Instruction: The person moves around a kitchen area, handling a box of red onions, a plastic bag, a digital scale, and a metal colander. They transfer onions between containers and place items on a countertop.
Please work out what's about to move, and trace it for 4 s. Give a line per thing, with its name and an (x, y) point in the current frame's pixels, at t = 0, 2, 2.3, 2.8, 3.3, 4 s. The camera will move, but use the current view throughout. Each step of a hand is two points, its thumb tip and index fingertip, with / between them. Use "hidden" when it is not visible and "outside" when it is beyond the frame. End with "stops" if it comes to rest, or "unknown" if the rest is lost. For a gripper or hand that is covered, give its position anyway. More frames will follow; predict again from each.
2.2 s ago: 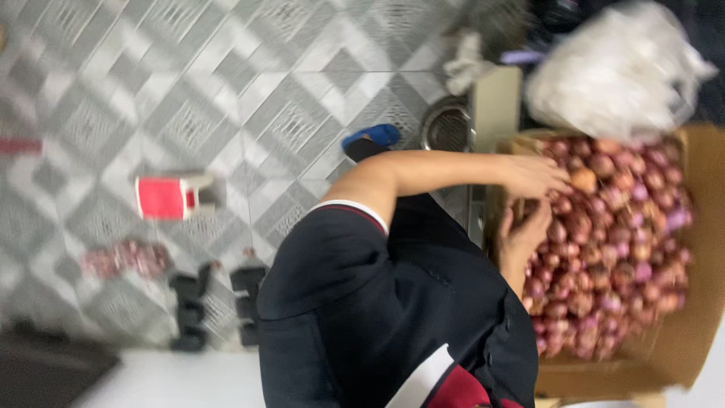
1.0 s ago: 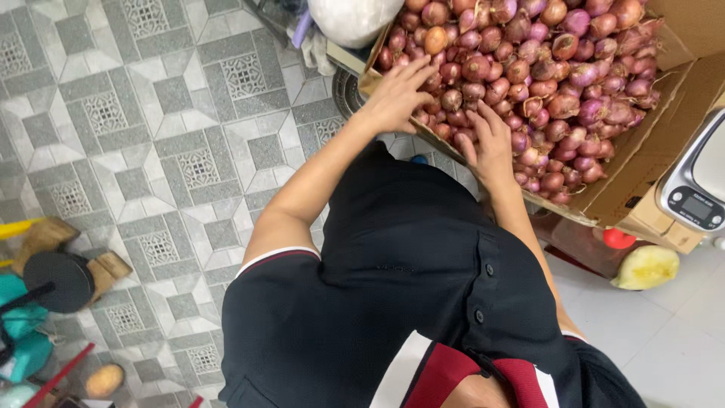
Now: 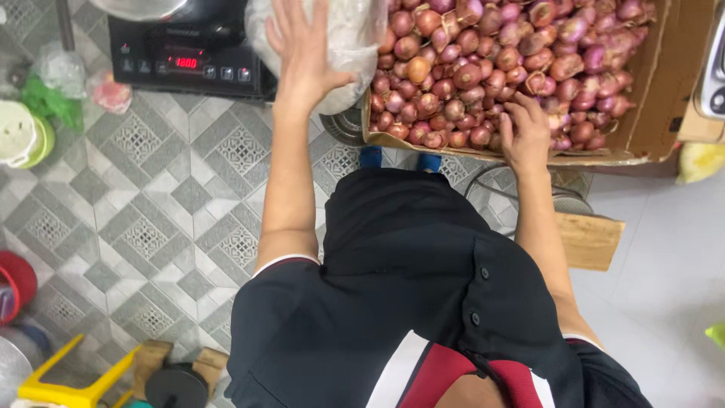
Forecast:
translucent plastic bag with handles: hidden hidden hidden hidden outside (511, 67)
right hand: (503, 115)/(508, 106) (512, 52)/(517, 34) unknown

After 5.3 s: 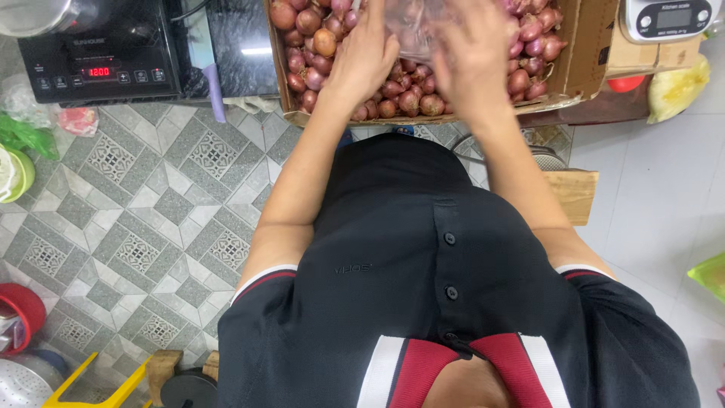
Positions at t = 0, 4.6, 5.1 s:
translucent plastic bag with handles: (413, 28) outside outside
left hand: (391, 36)/outside outside outside

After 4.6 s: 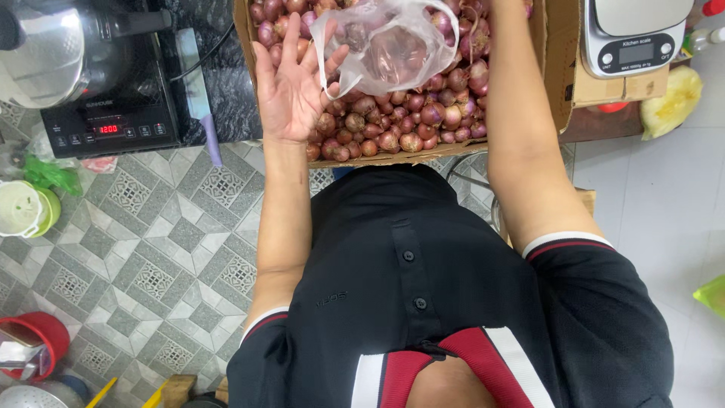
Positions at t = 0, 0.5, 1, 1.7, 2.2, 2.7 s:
translucent plastic bag with handles: (387, 48) (387, 53) (383, 51) (359, 65) (353, 62) (348, 53)
handful of red onions: hidden hidden (432, 33) (334, 50) (340, 63) (326, 54)
left hand: (252, 47)/(297, 11) (259, 43)/(301, 8) (263, 40)/(309, 7) (246, 55)/(289, 21) (231, 55)/(275, 20) (242, 55)/(282, 17)

